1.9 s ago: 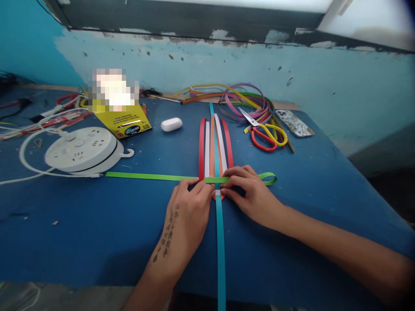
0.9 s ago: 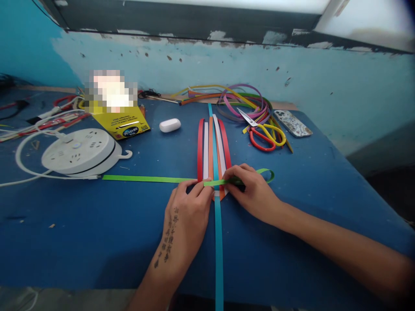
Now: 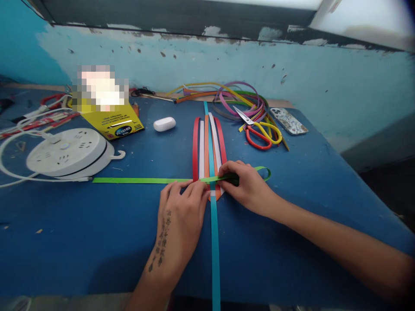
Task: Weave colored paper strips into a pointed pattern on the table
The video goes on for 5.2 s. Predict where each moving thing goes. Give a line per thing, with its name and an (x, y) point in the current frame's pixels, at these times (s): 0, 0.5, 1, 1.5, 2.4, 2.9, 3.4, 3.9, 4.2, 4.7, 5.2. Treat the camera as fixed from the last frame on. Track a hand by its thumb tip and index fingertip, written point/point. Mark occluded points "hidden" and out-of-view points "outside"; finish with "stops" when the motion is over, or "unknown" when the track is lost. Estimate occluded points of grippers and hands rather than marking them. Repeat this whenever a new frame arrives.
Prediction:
green paper strip: (209, 180) (210, 180) (210, 180) (211, 181) (211, 182) (211, 183) (212, 183) (217, 185) (220, 183) (221, 183) (233, 183)
left hand: (207, 192)/(208, 189) (207, 192)/(211, 186) (206, 192)/(211, 187) (207, 192)/(210, 188) (207, 191)/(205, 180) (211, 196)/(206, 179) (212, 196)/(205, 178) (211, 195)/(213, 180) (212, 197)/(218, 182) stops
right hand: (223, 182)/(220, 179) (223, 183)/(221, 181) (224, 182)/(222, 181) (225, 183)/(222, 181) (226, 185)/(223, 182) (226, 185)/(224, 181) (226, 184)/(224, 182) (228, 183)/(224, 181) (224, 168)/(224, 175) (241, 156)/(235, 161) (395, 180)/outside

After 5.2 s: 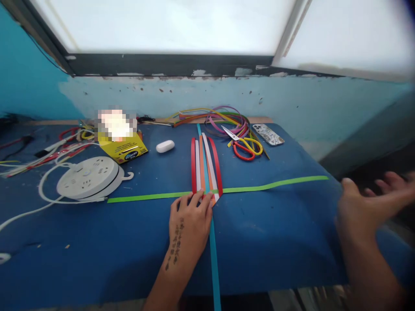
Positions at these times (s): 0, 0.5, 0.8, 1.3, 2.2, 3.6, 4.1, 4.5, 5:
green paper strip: (226, 191) (228, 190) (227, 190) (227, 194) (227, 194) (227, 194) (202, 195) stops
left hand: (209, 204)/(212, 193) (209, 204)/(214, 193) (209, 203)/(214, 194) (207, 203)/(213, 193) (213, 214)/(213, 197) (188, 212)/(202, 195) (169, 196)/(166, 195) (167, 190)/(167, 194) (168, 190)/(167, 196)
right hand: (340, 177)/(394, 164) (276, 200)/(272, 181) (268, 199)/(271, 184) (222, 213)/(216, 197) (211, 202)/(204, 201) (201, 214)/(201, 196) stops

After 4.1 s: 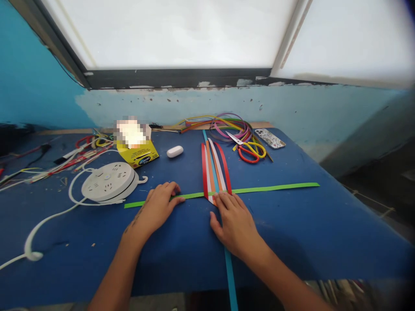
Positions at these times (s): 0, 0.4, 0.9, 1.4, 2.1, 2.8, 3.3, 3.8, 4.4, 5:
left hand: (183, 196)/(179, 196) (181, 190)/(180, 195) (181, 191)/(180, 196) (180, 192)/(179, 196) (179, 192)/(178, 196) (172, 191)/(172, 195) (144, 198)/(146, 195) (153, 213)/(162, 201) (219, 220)/(224, 204) (222, 217)/(224, 202)
right hand: (214, 211)/(212, 195) (215, 211)/(211, 194) (214, 211)/(212, 194) (215, 210)/(213, 193) (215, 210)/(213, 193) (216, 210)/(212, 194) (216, 210)/(212, 195) (216, 210)/(212, 195) (221, 208)/(212, 198) (223, 193)/(215, 194)

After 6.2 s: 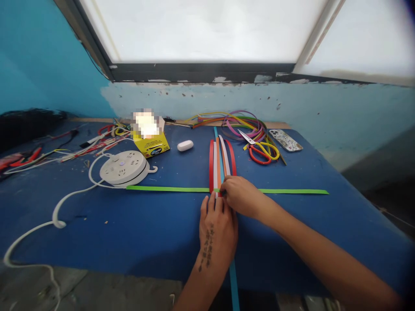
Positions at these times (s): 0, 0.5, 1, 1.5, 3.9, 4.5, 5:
left hand: (231, 208)/(231, 198) (237, 207)/(234, 193) (236, 206)/(236, 194) (237, 208)/(236, 195) (237, 205)/(235, 195) (242, 209)/(237, 195) (243, 209)/(237, 193)
right hand: (227, 193)/(223, 196) (233, 186)/(224, 194) (231, 186)/(224, 195) (227, 186)/(227, 193) (223, 184)/(223, 188) (224, 183)/(223, 187) (226, 183)/(225, 187)

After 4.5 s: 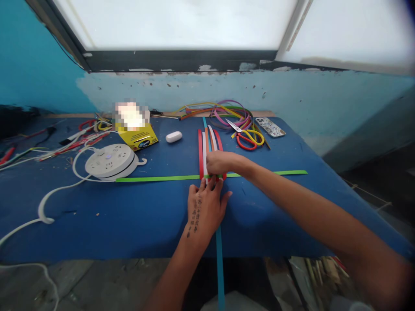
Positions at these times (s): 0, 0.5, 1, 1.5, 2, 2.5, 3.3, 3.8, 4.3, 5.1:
right hand: (212, 170)/(212, 174) (214, 169)/(213, 174) (223, 170)/(223, 168) (223, 170)/(213, 164) (222, 171)/(215, 166) (223, 170)/(213, 166) (223, 172)/(214, 166) stops

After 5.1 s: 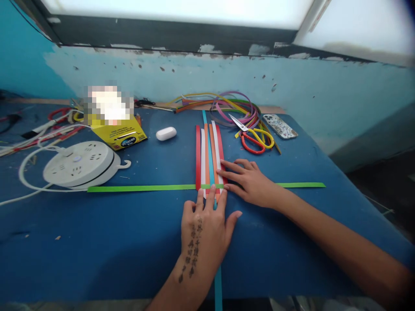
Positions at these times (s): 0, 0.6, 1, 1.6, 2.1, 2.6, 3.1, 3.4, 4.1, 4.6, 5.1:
right hand: (226, 185)/(217, 172) (229, 178)/(222, 167) (225, 176)/(221, 166) (227, 188)/(228, 189) (229, 186)/(229, 188) (229, 187)/(229, 188) (231, 186)/(230, 187) (234, 187)/(230, 189) (272, 189)/(271, 186) (335, 189)/(302, 172) (311, 120)/(262, 147)

